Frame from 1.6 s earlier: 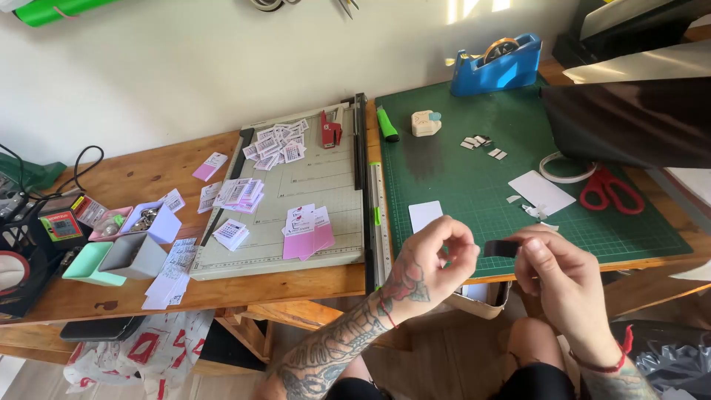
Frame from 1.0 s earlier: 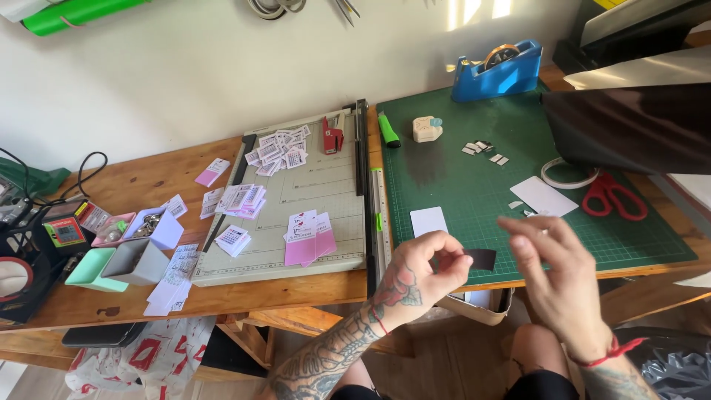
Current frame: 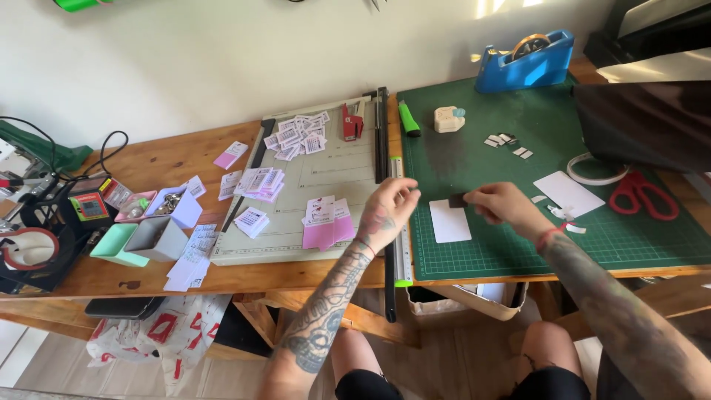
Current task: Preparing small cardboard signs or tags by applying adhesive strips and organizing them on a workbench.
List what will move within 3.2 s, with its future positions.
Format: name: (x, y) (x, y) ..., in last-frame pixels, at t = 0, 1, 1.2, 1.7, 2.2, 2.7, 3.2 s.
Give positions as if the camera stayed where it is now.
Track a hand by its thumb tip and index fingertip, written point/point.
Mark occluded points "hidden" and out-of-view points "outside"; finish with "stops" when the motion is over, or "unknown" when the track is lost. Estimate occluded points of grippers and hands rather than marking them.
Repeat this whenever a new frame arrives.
black magnet strip: (458, 200) (449, 208) (449, 210) (452, 210) (448, 214) (448, 212) hidden
left hand: (418, 193)/(417, 186) (424, 222)/(436, 214) (425, 228)/(442, 216) (425, 236)/(446, 220) (425, 237)/(444, 225) (425, 235)/(445, 224) (465, 231)/(444, 218)
right hand: (470, 196)/(466, 204) (459, 203)/(458, 208) (459, 205)/(459, 210) (458, 206)/(459, 213) (462, 214)/(450, 210) (465, 221)/(455, 220) (482, 183)/(478, 148)

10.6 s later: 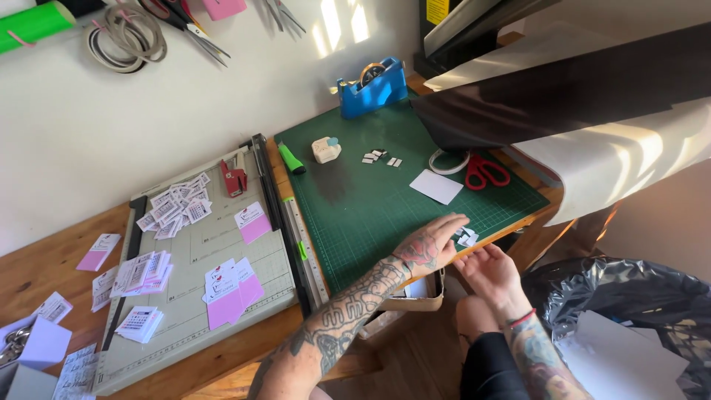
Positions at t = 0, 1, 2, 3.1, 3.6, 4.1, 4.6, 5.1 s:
printed card with white back: (435, 187) (435, 187) (435, 187) (410, 175) (356, 227) stops
white backing paper scraps: (467, 237) (479, 260) hidden hidden hidden hidden hidden hidden
black magnet strip with white adhesive tabs: (394, 162) (394, 162) (394, 162) hidden (389, 160) (396, 239) (406, 253) (420, 280)
left hand: (448, 242)/(468, 219) (461, 259)/(479, 244) (395, 337)/(403, 328) outside/(400, 374) unknown
right hand: (488, 242)/(472, 233) (484, 247)/(482, 248) unknown

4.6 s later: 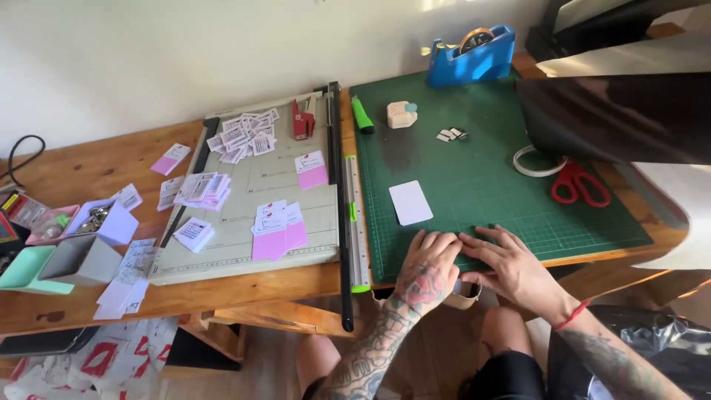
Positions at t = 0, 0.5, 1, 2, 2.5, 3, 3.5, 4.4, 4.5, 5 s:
black magnet strip with white adhesive tabs: (459, 240) (470, 272) (494, 266) hidden hidden hidden outside outside outside outside
left hand: (454, 262)/(460, 245) (465, 272)/(461, 270) (488, 300)/(480, 266) unknown
right hand: (464, 281)/(462, 247) (519, 266)/(496, 263) (498, 267)/(487, 289) (645, 370)/(636, 377) (654, 391)/outside outside outside outside outside outside

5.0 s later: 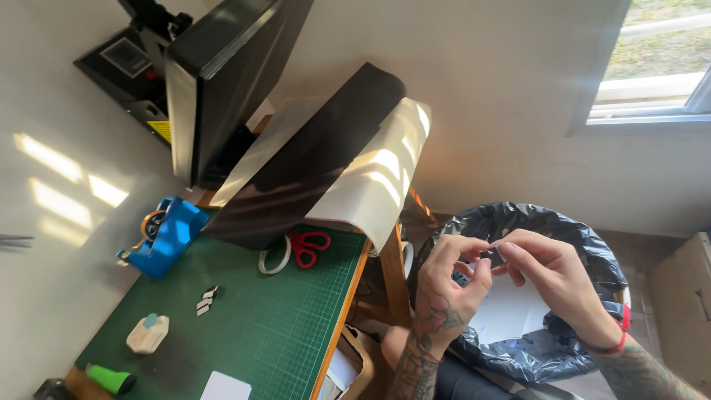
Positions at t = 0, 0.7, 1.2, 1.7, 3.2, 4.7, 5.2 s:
black magnet strip with white adhesive tabs: (490, 254) (475, 260) (474, 269) (465, 267) (470, 281) stops
left hand: (485, 261)/(488, 247) (456, 262)/(465, 261) (466, 273)/(465, 267) (464, 274)/(453, 273) (464, 278)/(464, 290) (467, 283)/(463, 280) (466, 287)/(460, 285)
right hand: (504, 246)/(495, 264) (483, 261)/(476, 266) (478, 277)/(476, 273) (479, 275)/(465, 277) (482, 293)/(469, 287) stops

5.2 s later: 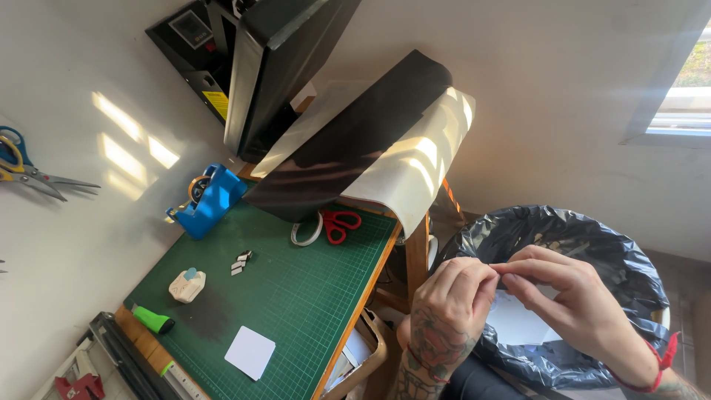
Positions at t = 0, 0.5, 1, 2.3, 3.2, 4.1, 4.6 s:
black magnet strip with white adhesive tabs: (494, 270) (493, 271) (498, 271) (508, 282) (504, 242) (505, 242) (438, 316)
left hand: (496, 272)/(490, 270) (494, 276)/(489, 270) (497, 276)/(493, 274) (492, 274)/(491, 282) (482, 258)/(492, 250) (515, 334)/(518, 329) (420, 310)/(425, 307)
right hand: (507, 280)/(494, 276) (507, 282)/(492, 277) (509, 283)/(497, 280) (508, 274)/(504, 295) (518, 238)/(500, 237) (516, 234)/(499, 238) (448, 306)/(436, 306)

